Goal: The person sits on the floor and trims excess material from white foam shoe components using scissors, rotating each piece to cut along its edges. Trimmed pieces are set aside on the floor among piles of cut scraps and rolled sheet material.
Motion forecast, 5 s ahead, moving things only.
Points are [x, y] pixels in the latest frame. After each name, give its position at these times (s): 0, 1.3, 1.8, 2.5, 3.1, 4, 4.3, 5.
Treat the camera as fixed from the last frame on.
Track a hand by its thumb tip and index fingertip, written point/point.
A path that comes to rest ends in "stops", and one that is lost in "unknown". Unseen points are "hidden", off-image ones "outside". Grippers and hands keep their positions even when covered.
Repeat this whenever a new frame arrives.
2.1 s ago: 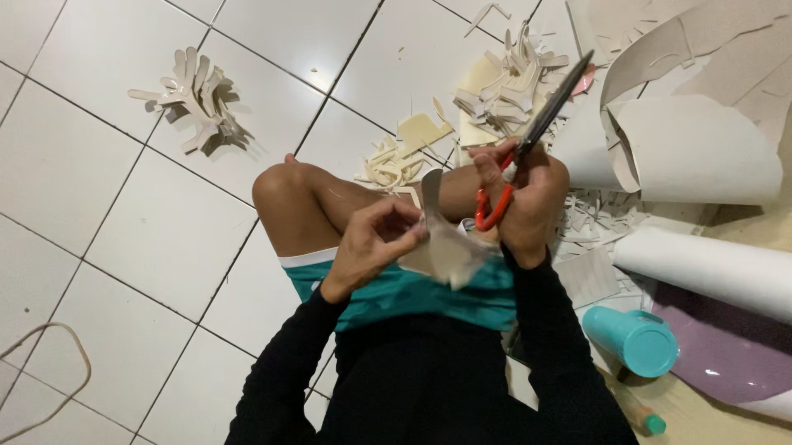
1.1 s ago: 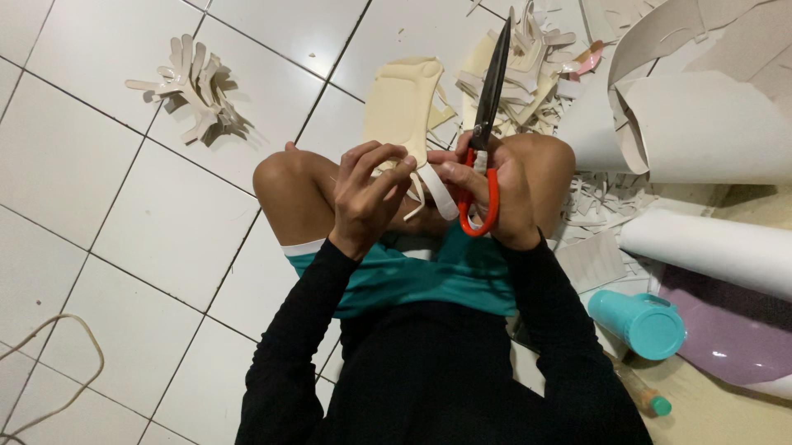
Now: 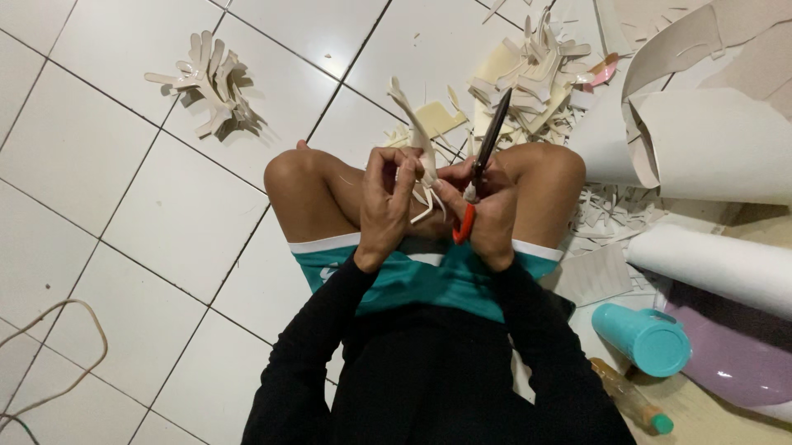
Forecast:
red-handled scissors: [478, 171] [499, 170] [498, 162] [474, 212] [449, 203] [434, 220] stops
white foam shoe piece with wide backing: [420, 142] [454, 199] [446, 224] [420, 208] [411, 168] [350, 140] [345, 152] [355, 144]
left hand: [410, 163]/[408, 163] [466, 175]/[446, 155] [451, 170]/[440, 158] [415, 160]/[405, 150] [438, 196]/[439, 197] [376, 150]/[381, 144] [375, 156]/[380, 143] [371, 164]/[382, 164]
right hand: [439, 187]/[458, 177] [461, 173]/[484, 158] [457, 179]/[474, 161] [471, 222]/[457, 231] [431, 220]/[441, 189] [446, 235]/[428, 250] [436, 240]/[414, 237] [447, 233]/[423, 235]

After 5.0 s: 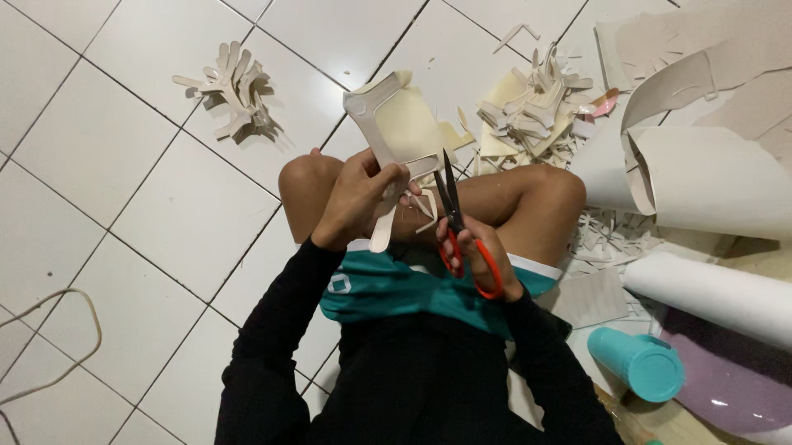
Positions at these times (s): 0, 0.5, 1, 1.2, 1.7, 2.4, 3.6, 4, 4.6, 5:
red-handled scissors: [455, 220] [460, 223] [464, 220] [459, 204] [456, 203] [447, 192] [445, 180] [447, 185] [463, 160] [443, 158]
white foam shoe piece with wide backing: [389, 146] [401, 114] [443, 123] [435, 91] [439, 104] [436, 96] [415, 107] [414, 112] [447, 120] [434, 121]
left hand: [401, 165]/[411, 167] [400, 153]/[392, 146] [423, 164]/[414, 131] [408, 136]/[407, 100] [414, 152]/[415, 110] [406, 138]/[420, 81] [402, 98]/[405, 84] [403, 111]/[396, 63] [421, 114]/[414, 113] [410, 116]/[401, 114]
right hand: [468, 234]/[441, 237] [474, 242]/[451, 246] [476, 239]/[456, 244] [472, 228]/[453, 232] [459, 229]/[466, 244] [453, 205]/[429, 216] [450, 192]/[430, 211] [450, 191]/[440, 220] [456, 168]/[441, 195] [443, 165]/[433, 202]

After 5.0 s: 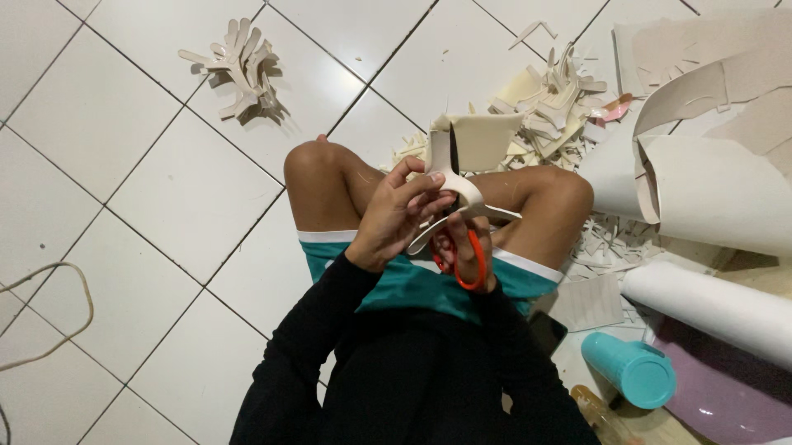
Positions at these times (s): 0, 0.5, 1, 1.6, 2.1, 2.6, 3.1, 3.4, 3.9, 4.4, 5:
red-handled scissors: [458, 208] [469, 217] [483, 207] [476, 233] [463, 230] [476, 224] [485, 237] [486, 240] [476, 209] [395, 200] [384, 190]
white foam shoe piece with wide backing: [454, 180] [415, 179] [423, 192] [418, 174] [426, 190] [432, 192] [431, 206] [432, 209] [350, 163] [249, 75] [252, 69]
left hand: [435, 175]/[427, 170] [416, 142]/[409, 146] [426, 146]/[418, 151] [433, 184]/[419, 160] [423, 178]/[416, 173] [426, 181]/[431, 165] [414, 198]/[429, 187] [418, 200]/[428, 198] [407, 201]/[425, 186] [292, 105]/[291, 105] [301, 110]/[311, 97]
right hand: [458, 216]/[445, 242] [468, 234]/[454, 226] [487, 218]/[470, 237] [483, 258]/[474, 262] [477, 253]/[455, 260] [471, 246]/[468, 248] [464, 268]/[491, 229] [467, 273]/[491, 235] [460, 235]/[464, 222] [377, 216]/[381, 210] [369, 202]/[378, 195]

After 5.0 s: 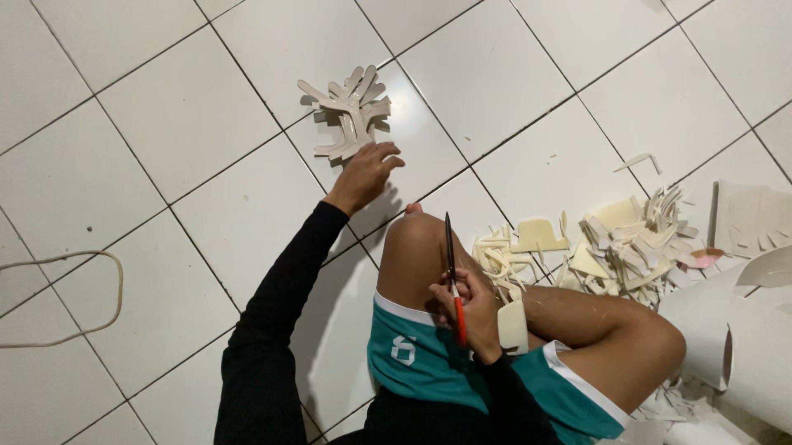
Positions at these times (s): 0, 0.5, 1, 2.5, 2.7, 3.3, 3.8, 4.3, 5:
red-handled scissors: [453, 279] [622, 356] [615, 355] [593, 363] [592, 365] [593, 366] [661, 368] [678, 352] [583, 376]
white branched foam shoe piece: hidden hidden hidden [626, 321] [625, 322] [618, 315] [600, 331] [587, 295] [593, 315]
left hand: [386, 171]/[401, 162] [552, 234]/[563, 233] [654, 263]/[652, 258] [611, 304]/[616, 292] [609, 306]/[611, 294] [602, 300]/[601, 286] [599, 317]/[597, 296] [567, 293]/[564, 271] [578, 322]/[576, 285]
right hand: [436, 289]/[444, 281] [609, 355]/[600, 351] [603, 351]/[591, 346] [620, 394]/[559, 363] [619, 396]/[557, 364] [620, 397]/[556, 367] [623, 368]/[623, 352] [636, 334]/[657, 327] [616, 408]/[559, 390]

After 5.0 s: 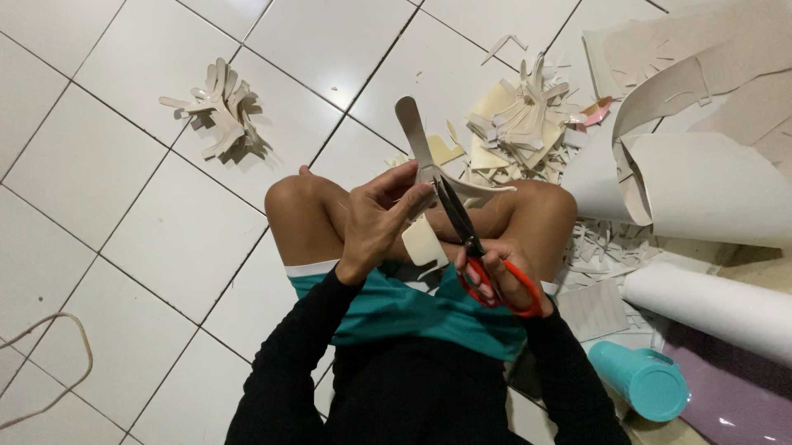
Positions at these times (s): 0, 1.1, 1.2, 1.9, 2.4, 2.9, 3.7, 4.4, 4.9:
red-handled scissors: [470, 242] [503, 188] [509, 184] [449, 242] [534, 204] [495, 196] [472, 241] [506, 200] [472, 215]
white branched foam shoe piece: [443, 180] [438, 172] [439, 168] [418, 151] [428, 176] [453, 226] [433, 226] [470, 185] [376, 164]
left hand: [426, 190]/[423, 162] [438, 193]/[435, 179] [434, 188]/[431, 180] [412, 168]/[408, 156] [420, 191]/[414, 191] [463, 197]/[443, 175] [428, 179]/[422, 170] [414, 192]/[408, 162] [406, 173]/[400, 148]
right hand: [497, 255]/[464, 267] [455, 207]/[475, 195] [463, 206]/[478, 191] [471, 247]/[438, 265] [502, 222]/[510, 207] [462, 191]/[483, 184] [483, 255]/[458, 258] [463, 201]/[482, 194] [459, 223]/[457, 209]

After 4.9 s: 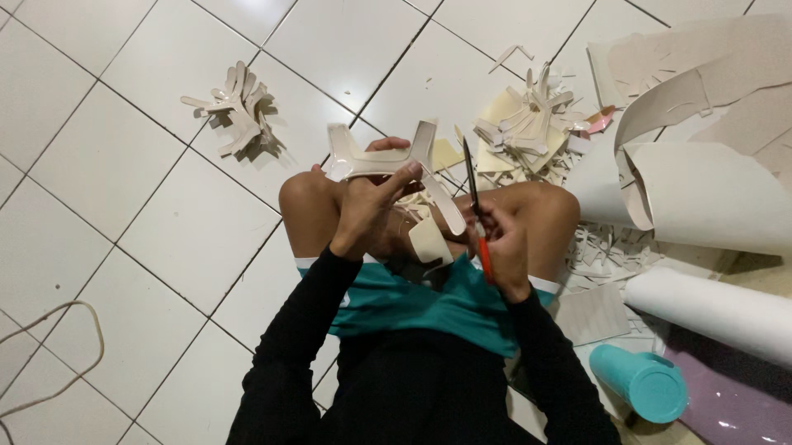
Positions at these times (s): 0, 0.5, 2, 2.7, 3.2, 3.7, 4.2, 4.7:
red-handled scissors: [476, 213] [461, 236] [451, 237] [444, 240] [444, 230] stops
white branched foam shoe piece: [386, 161] [382, 167] [409, 156] [415, 155] [427, 171] [415, 177] [423, 188] [432, 198]
left hand: [414, 169]/[409, 146] [410, 174]/[408, 150] [398, 184]/[393, 170] [400, 187]/[404, 162] [416, 199]/[415, 169] [412, 181]/[406, 149] [412, 180]/[410, 153] [407, 181]/[408, 175]
right hand: [464, 219]/[462, 207] [463, 243]/[446, 260] [456, 251]/[442, 252] [446, 257]/[448, 274] [454, 242]/[426, 244] [446, 244]/[436, 260] [451, 244]/[440, 261] [449, 246]/[429, 249]

